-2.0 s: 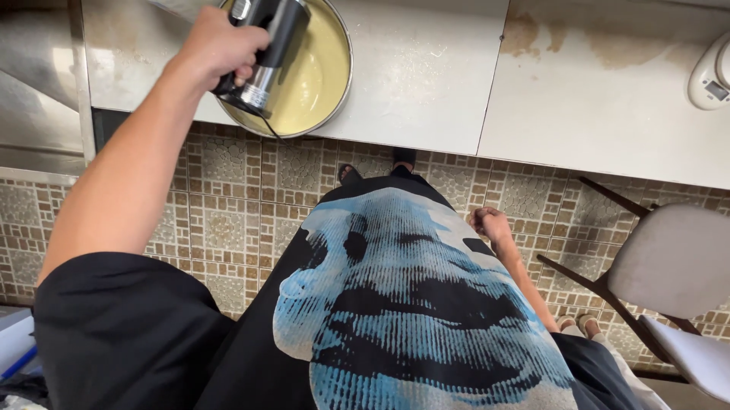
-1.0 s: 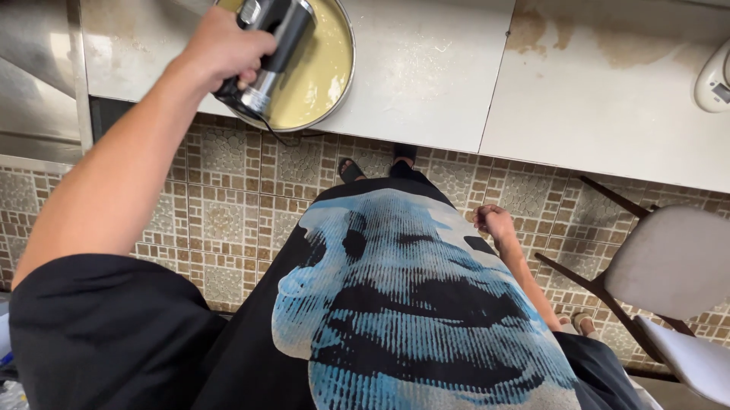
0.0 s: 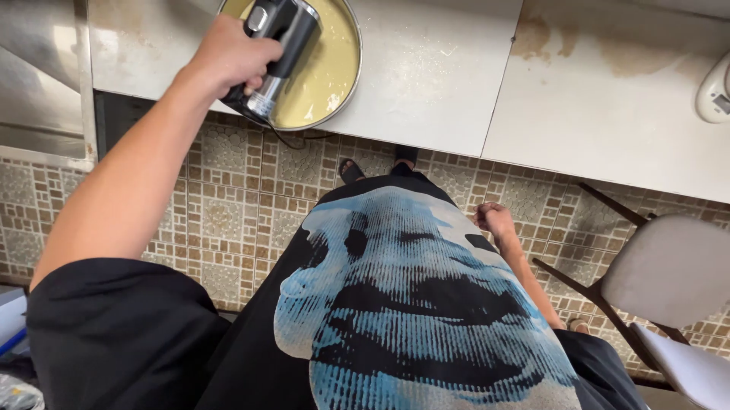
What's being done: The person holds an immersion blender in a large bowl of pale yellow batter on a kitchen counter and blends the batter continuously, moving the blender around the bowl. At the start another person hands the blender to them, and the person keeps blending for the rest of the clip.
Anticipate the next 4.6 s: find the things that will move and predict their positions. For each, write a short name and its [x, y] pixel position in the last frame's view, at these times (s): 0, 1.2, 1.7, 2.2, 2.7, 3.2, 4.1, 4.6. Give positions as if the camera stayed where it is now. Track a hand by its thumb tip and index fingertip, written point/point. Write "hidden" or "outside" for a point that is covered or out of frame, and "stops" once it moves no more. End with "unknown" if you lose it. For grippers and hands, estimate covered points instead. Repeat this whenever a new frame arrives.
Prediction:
black and silver electric hand mixer: [274, 57] hidden [271, 52] [274, 41] [228, 34] [269, 40] [250, 53] outside

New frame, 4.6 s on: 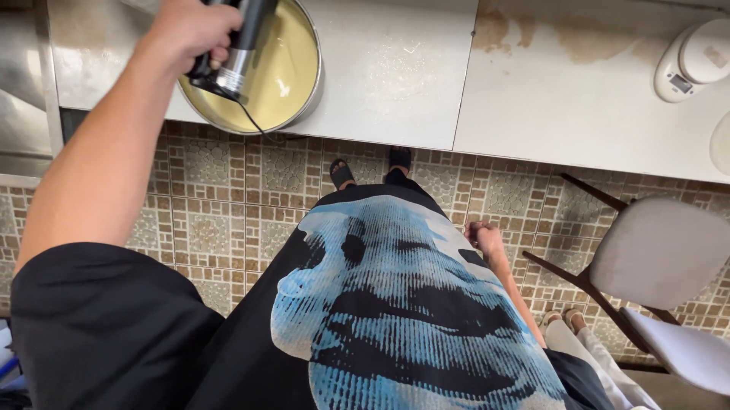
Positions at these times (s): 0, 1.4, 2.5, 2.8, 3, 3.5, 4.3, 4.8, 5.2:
black and silver electric hand mixer: [237, 36] [229, 43] [269, 70] [222, 37] [193, 39] [193, 95] [276, 80] [209, 31] [188, 74]
left hand: [236, 23]/[228, 32] [229, 27]/[224, 36] [265, 60]/[256, 66] [219, 20]/[214, 25] [184, 11]/[176, 20] [184, 94]/[174, 99] [273, 81]/[264, 89] [211, 5]/[200, 16] [178, 72]/[167, 80]

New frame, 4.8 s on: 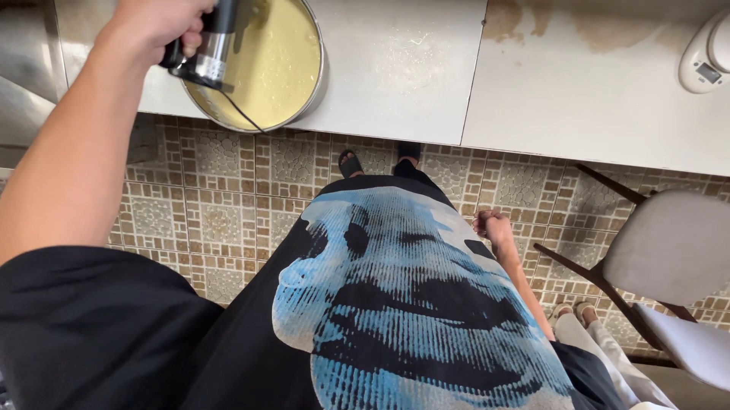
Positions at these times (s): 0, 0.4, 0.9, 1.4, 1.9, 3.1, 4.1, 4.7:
black and silver electric hand mixer: [212, 27] [193, 71] [261, 96] [239, 37] [220, 74] [215, 65] [219, 43] [236, 78]
left hand: [213, 2]/[203, 13] [184, 70]/[172, 78] [255, 98]/[248, 106] [242, 19]/[235, 28] [217, 75]/[207, 81] [210, 64]/[200, 70] [211, 31]/[204, 33] [232, 74]/[221, 79]

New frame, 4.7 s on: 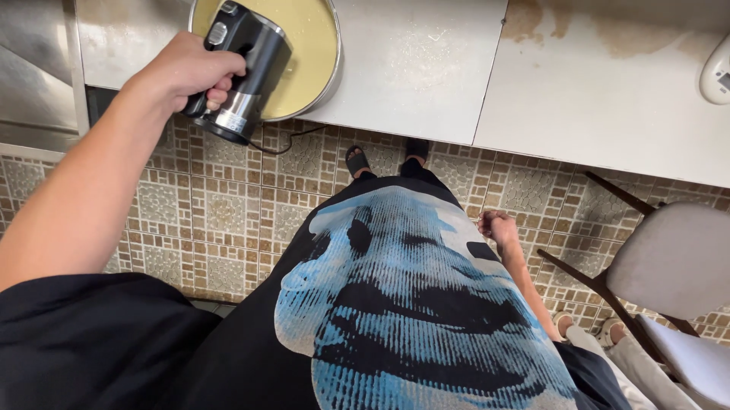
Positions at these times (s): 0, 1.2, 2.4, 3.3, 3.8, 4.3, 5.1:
black and silver electric hand mixer: [244, 73] [235, 61] [233, 57] [243, 32] [233, 52] [252, 49] [238, 51]
left hand: [240, 68]/[229, 73] [234, 58]/[224, 64] [233, 49]/[222, 53] [237, 19]/[227, 25] [231, 48]/[221, 47] [243, 41]/[232, 45] [234, 44]/[225, 44]

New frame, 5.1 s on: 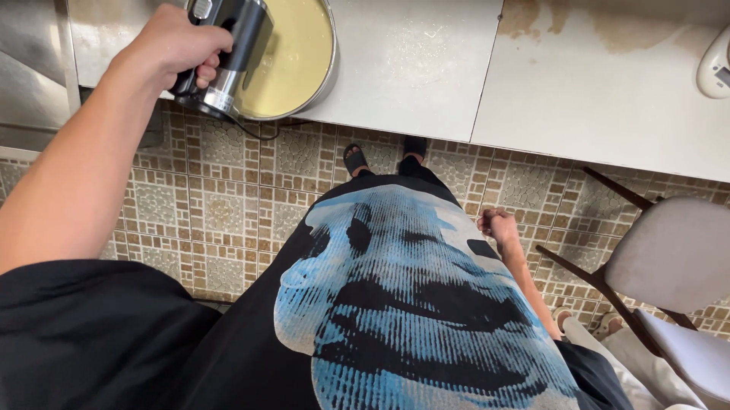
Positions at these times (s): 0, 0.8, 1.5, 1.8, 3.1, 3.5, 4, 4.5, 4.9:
black and silver electric hand mixer: [230, 52] [240, 22] [238, 64] [260, 55] [251, 66] [258, 30] [225, 19] [228, 55] [255, 53]
left hand: [226, 45]/[216, 45] [234, 9]/[224, 15] [238, 59]/[229, 64] [253, 48]/[241, 52] [245, 59]/[235, 63] [248, 16]/[235, 19] [220, 5]/[209, 8] [226, 50]/[216, 57] [250, 46]/[239, 51]

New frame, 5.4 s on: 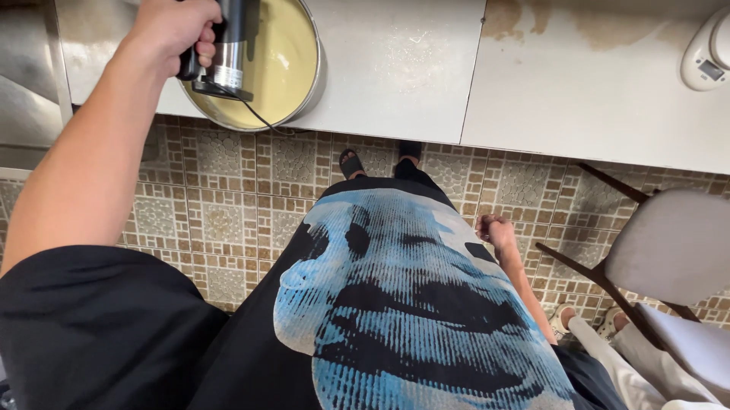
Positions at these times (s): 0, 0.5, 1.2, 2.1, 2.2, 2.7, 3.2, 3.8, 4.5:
black and silver electric hand mixer: [227, 32] [203, 56] [259, 57] [218, 64] [224, 75] [259, 61] [222, 42] [246, 79] [242, 39]
left hand: [218, 17]/[206, 20] [202, 50]/[190, 57] [251, 42]/[240, 45] [217, 58]/[207, 66] [222, 69]/[211, 76] [252, 52]/[241, 58] [217, 31]/[205, 38] [245, 74]/[234, 80] [238, 30]/[228, 29]

